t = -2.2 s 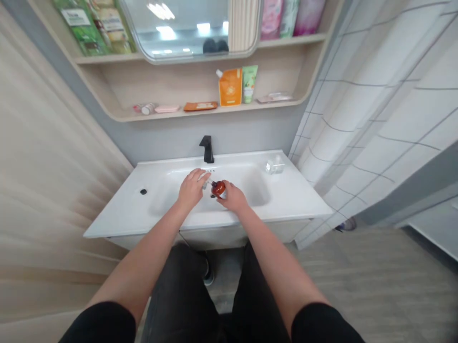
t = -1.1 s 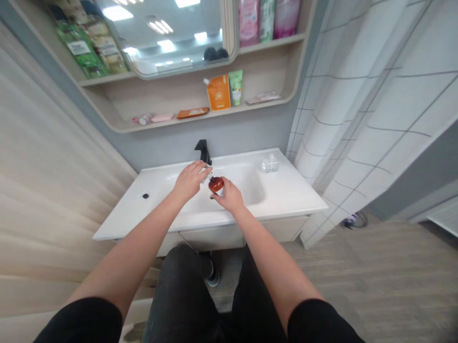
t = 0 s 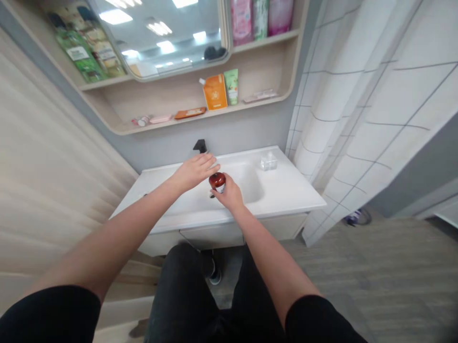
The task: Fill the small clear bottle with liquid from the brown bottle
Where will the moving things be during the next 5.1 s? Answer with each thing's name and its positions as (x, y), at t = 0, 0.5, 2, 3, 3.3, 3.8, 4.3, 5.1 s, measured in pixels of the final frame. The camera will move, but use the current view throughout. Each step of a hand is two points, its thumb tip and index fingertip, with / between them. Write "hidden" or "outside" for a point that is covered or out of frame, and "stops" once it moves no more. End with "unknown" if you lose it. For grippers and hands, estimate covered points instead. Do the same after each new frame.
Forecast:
brown bottle with white label: (218, 182) (219, 182) (220, 182) (276, 173) stops
small clear bottle: hidden hidden (185, 193) (190, 193) (192, 195) (197, 199) (205, 199) (206, 200)
left hand: (208, 172)/(220, 169) (209, 174)/(220, 170) (192, 197)/(181, 191) (194, 199)/(185, 190) (196, 202)/(190, 188) (193, 205)/(192, 189) unknown
right hand: (213, 191)/(222, 173) (213, 190)/(222, 173) (212, 190)/(221, 174) (271, 173)/(292, 163) (205, 202)/(206, 188) (201, 207)/(202, 192) stops

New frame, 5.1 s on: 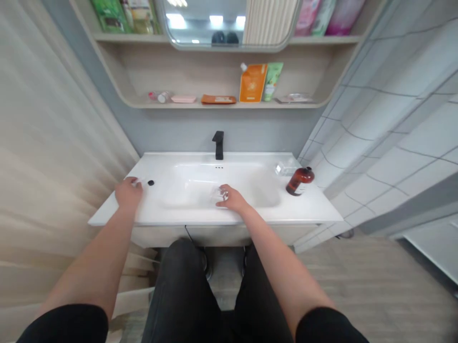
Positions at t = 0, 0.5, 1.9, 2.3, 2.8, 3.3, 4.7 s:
white pump cap with tube: (136, 182) (196, 189) (208, 195) (207, 193) (207, 196) (209, 197) (206, 192)
left hand: (140, 184)/(137, 180) (198, 187)/(196, 185) (208, 198)/(211, 191) (208, 195)/(208, 189) (209, 200)/(210, 193) stops

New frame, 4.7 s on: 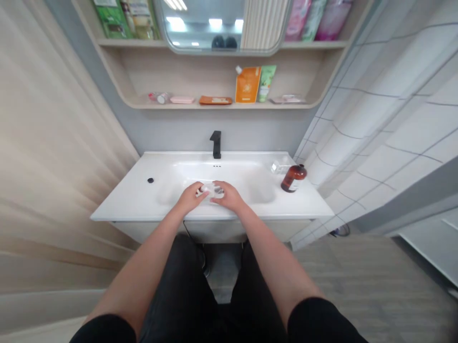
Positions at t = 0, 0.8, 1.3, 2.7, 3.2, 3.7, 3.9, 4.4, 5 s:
small clear bottle: (213, 191) (165, 188) (130, 186) stops
white pump cap with tube: (204, 189) (156, 183) (120, 178) stops
small clear bottle: (278, 168) (278, 168) (278, 168) (278, 168) (255, 156) (221, 192) (218, 187) (219, 188) (219, 194)
white pump cap with tube: (284, 159) (284, 159) (284, 159) (284, 159) (262, 143) (222, 180) (223, 175) (216, 182) (216, 187)

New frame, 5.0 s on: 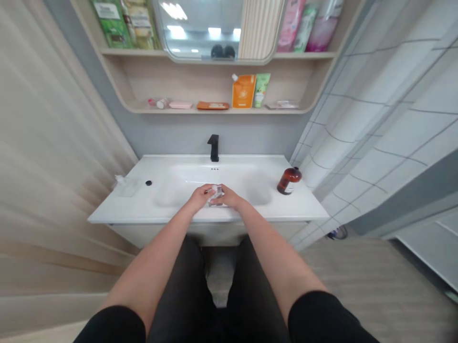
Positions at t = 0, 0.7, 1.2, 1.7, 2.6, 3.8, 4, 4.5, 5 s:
white pump cap with tube: (214, 190) (211, 190) (211, 189) (212, 190) (211, 192) (201, 178) (183, 182) (142, 198) (131, 200)
left hand: (217, 192)/(217, 189) (218, 198)/(214, 186) (218, 197)/(213, 186) (218, 197)/(214, 188) (214, 196)/(213, 189) (206, 181)/(202, 177) (190, 184)/(184, 180) (145, 198)/(139, 201) (136, 200)/(131, 200)

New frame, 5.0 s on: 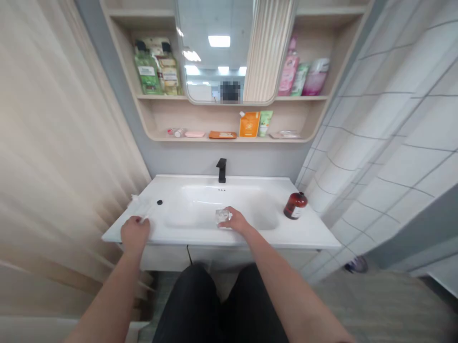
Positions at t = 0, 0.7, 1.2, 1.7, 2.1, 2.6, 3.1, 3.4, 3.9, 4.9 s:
brown bottle with white label: (296, 205) (296, 205) (296, 205) (296, 205) (296, 205) (294, 204) (244, 211) (236, 215) stops
small clear bottle: (223, 217) (220, 217) (217, 213) (216, 214) (216, 213) stops
left hand: (148, 220)/(143, 219) (220, 227)/(218, 207) (223, 221)/(216, 211) (222, 222)/(215, 210) (222, 220)/(214, 210) (221, 220)/(214, 209) (218, 215)/(208, 205) (218, 216)/(210, 205) stops
right hand: (219, 226)/(223, 215) (218, 225)/(222, 214) (223, 212)/(226, 204) (252, 216)/(254, 216) (297, 212)/(326, 208) (283, 206)/(298, 203) (240, 216)/(246, 205) (233, 222)/(236, 210) (232, 224)/(234, 210) (233, 226)/(232, 209)

